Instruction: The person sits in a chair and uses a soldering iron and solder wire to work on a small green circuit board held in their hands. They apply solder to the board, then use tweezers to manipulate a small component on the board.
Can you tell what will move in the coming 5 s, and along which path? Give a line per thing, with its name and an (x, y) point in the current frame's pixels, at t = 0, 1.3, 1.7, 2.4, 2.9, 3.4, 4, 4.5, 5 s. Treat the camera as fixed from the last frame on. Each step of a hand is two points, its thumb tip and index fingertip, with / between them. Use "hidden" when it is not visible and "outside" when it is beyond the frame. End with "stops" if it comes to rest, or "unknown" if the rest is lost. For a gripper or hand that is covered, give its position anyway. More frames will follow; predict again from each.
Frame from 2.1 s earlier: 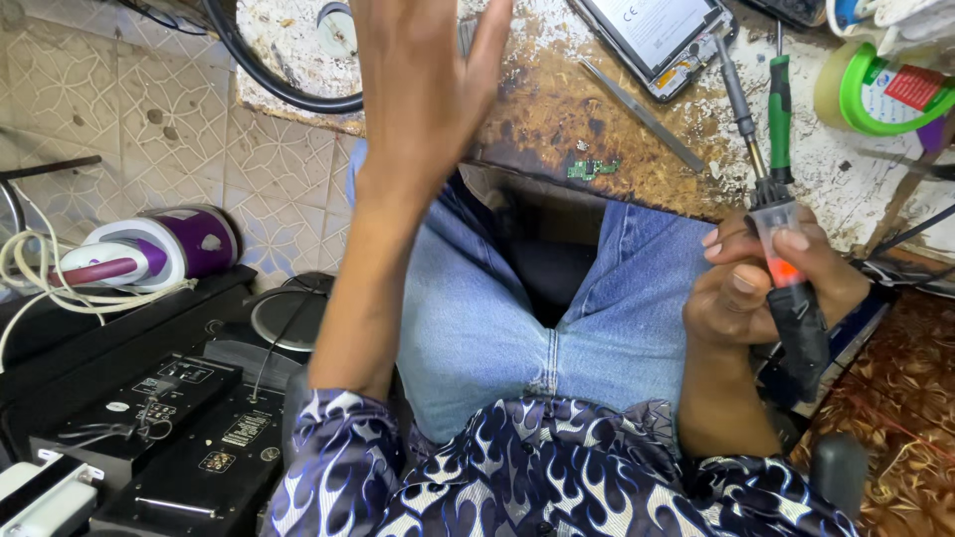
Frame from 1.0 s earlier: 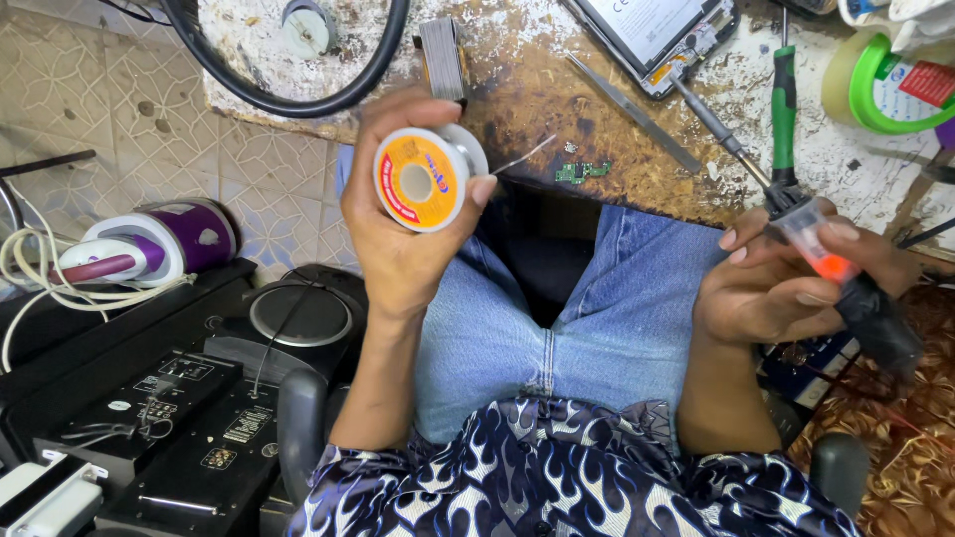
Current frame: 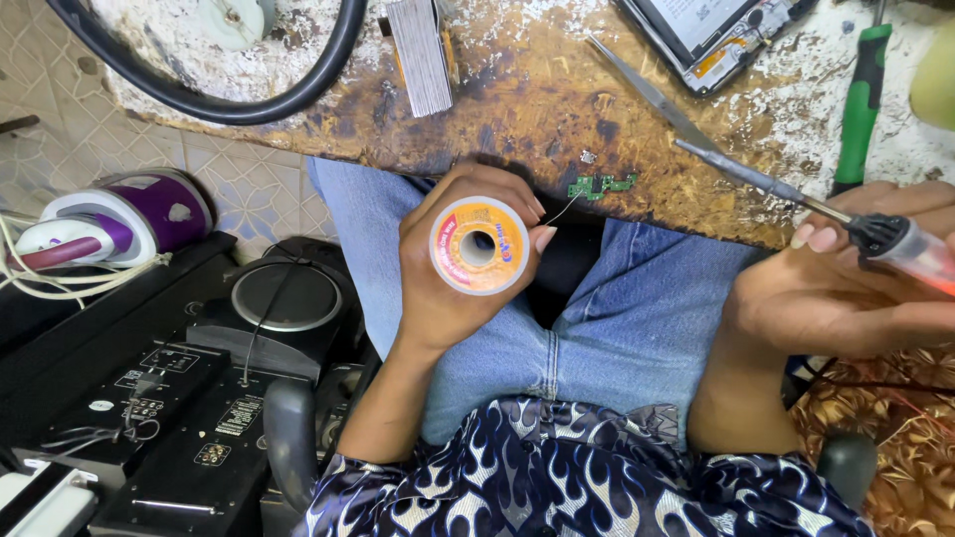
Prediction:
soldering iron with clear red-lit handle: (877, 236) (866, 240) (860, 241) (852, 243) (848, 243) (844, 241) (841, 235) (826, 219) (811, 216)
solder wire spool with orange label: (479, 245) (452, 206) (450, 203) (452, 204) (454, 203) (470, 203) (500, 190) (507, 193) (514, 187)
left hand: (554, 227)/(530, 222) (534, 212)/(508, 199) (532, 210)/(506, 192) (530, 212)/(508, 198) (535, 211)/(508, 201) (541, 209)/(517, 199) (539, 226)/(499, 204) (539, 230)/(501, 201) (539, 229)/(510, 199)
right hand: (952, 324)/(865, 257) (947, 321)/(849, 254) (943, 322)/(846, 258) (944, 323)/(854, 265) (948, 320)/(866, 265) (944, 316)/(877, 252) (918, 289)/(833, 260) (911, 273)/(835, 247) (913, 252)/(845, 227)

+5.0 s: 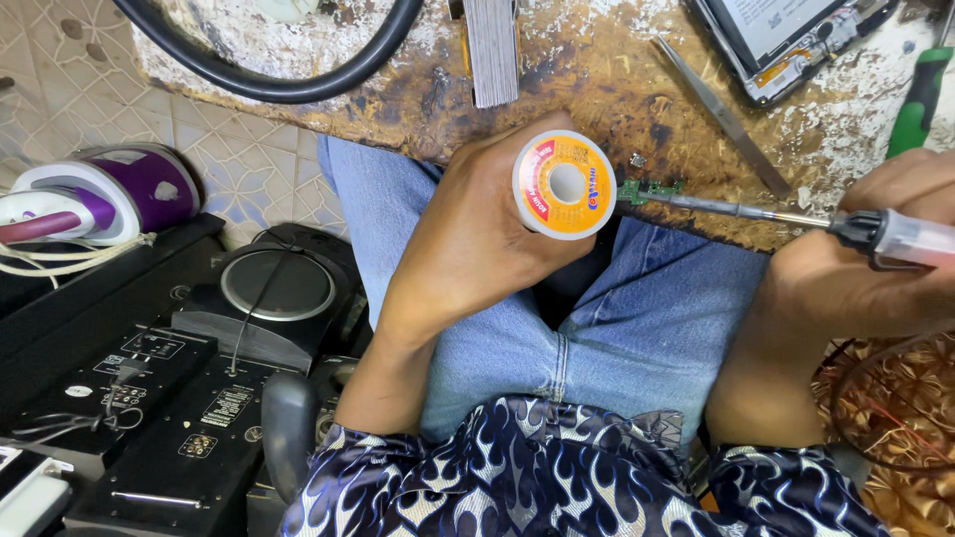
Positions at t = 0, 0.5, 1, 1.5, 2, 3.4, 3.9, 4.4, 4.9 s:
soldering iron with clear red-lit handle: (857, 230) (842, 228) (849, 224) (869, 215) (925, 193) outside outside (952, 175) outside
solder wire spool with orange label: (564, 183) (563, 182) (559, 181) (556, 179) (554, 178) (546, 133) stops
left hand: (590, 229)/(568, 196) (593, 229)/(576, 193) (589, 229)/(571, 195) (586, 227)/(570, 194) (587, 224)/(568, 195) (620, 211)/(619, 188) (661, 203)/(662, 174) (649, 206)/(669, 176) (656, 212)/(671, 187)
right hand: outside/(886, 242) outside/(920, 235) outside/(931, 243) outside/(930, 232) outside/(920, 223) outside outside outside outside

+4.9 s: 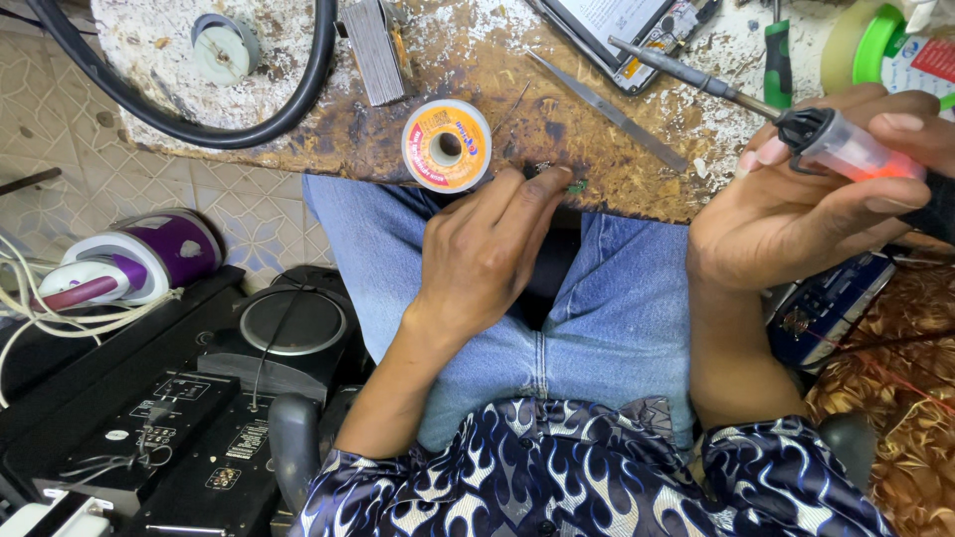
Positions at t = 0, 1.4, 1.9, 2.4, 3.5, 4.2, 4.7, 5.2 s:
soldering iron with clear red-lit handle: (804, 128) (796, 131) (799, 131) (799, 132) (803, 130) (807, 129) (823, 125) (824, 124)
small green circuit board: (570, 185) hidden (566, 212) (542, 212) (584, 222) (589, 218) (610, 215) (615, 228)
left hand: (558, 197)/(565, 173) (559, 206)/(569, 189) (560, 219)/(548, 217) (526, 222)/(527, 206) (565, 240)/(566, 233) (568, 236)/(568, 236) (591, 236)/(588, 235) (597, 248)/(586, 243)
right hand: (895, 200)/(867, 144) (891, 198)/(863, 145) (886, 200)/(862, 140) (892, 201)/(862, 139) (900, 196)/(868, 145) (905, 202)/(874, 154) (917, 205)/(888, 137) (920, 202)/(887, 139)

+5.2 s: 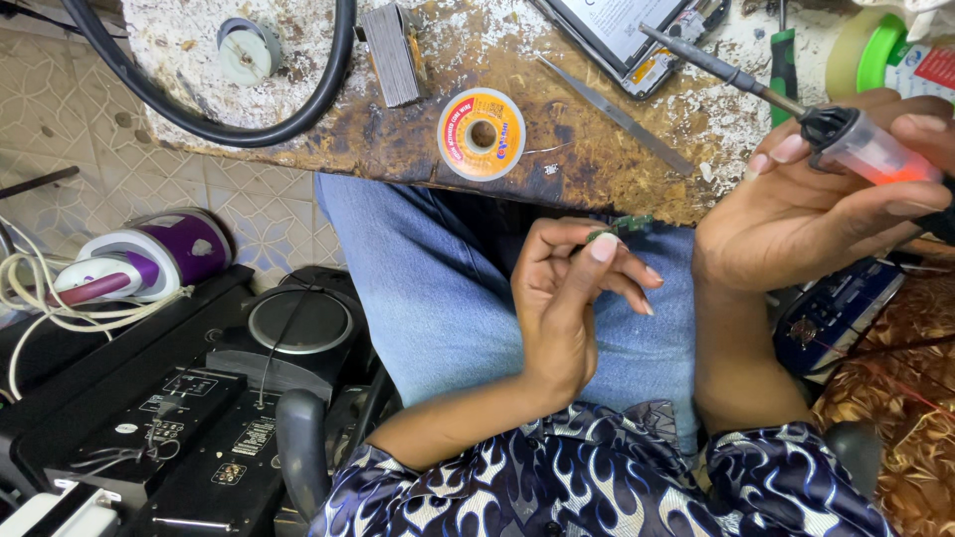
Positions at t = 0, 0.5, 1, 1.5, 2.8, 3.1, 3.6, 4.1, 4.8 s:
small green circuit board: (621, 228) (602, 247) (602, 238) (596, 245) (603, 311) (603, 311) (602, 305) (606, 277) (590, 226)
left hand: (603, 247)/(593, 242) (589, 254)/(575, 246) (598, 252)/(582, 234) (600, 261)/(586, 240) (597, 301)/(602, 295) (600, 303)/(603, 296) (598, 297)/(601, 291) (610, 288)/(604, 263) (588, 238)/(570, 223)

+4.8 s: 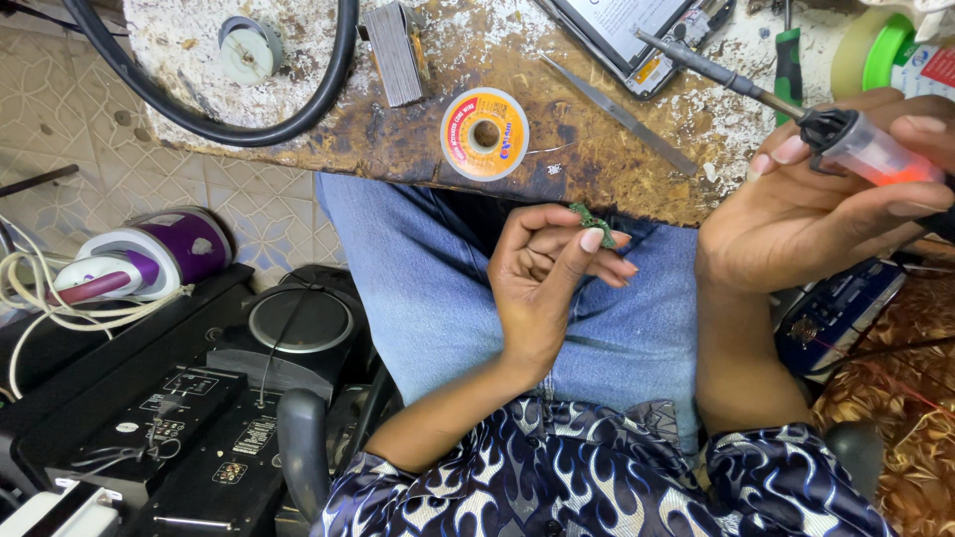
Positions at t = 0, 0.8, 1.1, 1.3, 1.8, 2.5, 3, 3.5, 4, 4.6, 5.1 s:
solder wire spool with orange label: (485, 134) (485, 134) (485, 134) (485, 134) (485, 134) (485, 134) (485, 134) (477, 128) (323, 184) (288, 93) (284, 98)
small green circuit board: (594, 225) (597, 173) stops
left hand: (592, 238)/(574, 222) (590, 246)/(585, 189) (602, 249)/(604, 226) (606, 221)/(599, 193) (587, 189)/(581, 140) (588, 195)/(592, 160) (532, 218)/(520, 201) (517, 146)/(469, 110) (366, 203)/(297, 198) (330, 101)/(245, 65) (315, 148)/(215, 119)

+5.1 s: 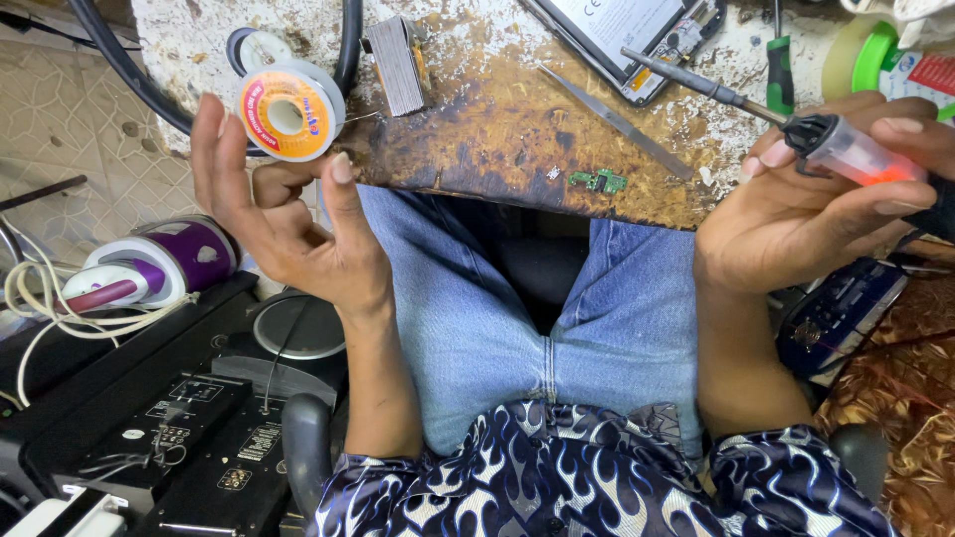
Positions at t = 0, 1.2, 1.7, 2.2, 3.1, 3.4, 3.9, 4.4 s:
soldering iron with clear red-lit handle: (809, 134) (803, 137) (808, 136) (808, 135) (815, 135) (811, 138) (829, 138) (827, 144)
solder wire spool with orange label: (291, 112) (291, 112) (291, 112) (291, 112) (291, 112) (291, 112) (314, 210) (412, 259)
left hand: (323, 160)/(227, 134) (590, 203)/(611, 165) (479, 175)/(475, 158) (504, 164)/(504, 144) (369, 168)/(306, 163) (370, 128)/(208, 95) (358, 187)/(262, 198) (464, 257)/(422, 220)
right hand: (914, 202)/(872, 144) (902, 206)/(866, 151) (907, 206)/(867, 145) (907, 207)/(869, 147) (918, 200)/(878, 141) (902, 204)/(871, 141) (888, 197)/(815, 165) (882, 204)/(814, 173)

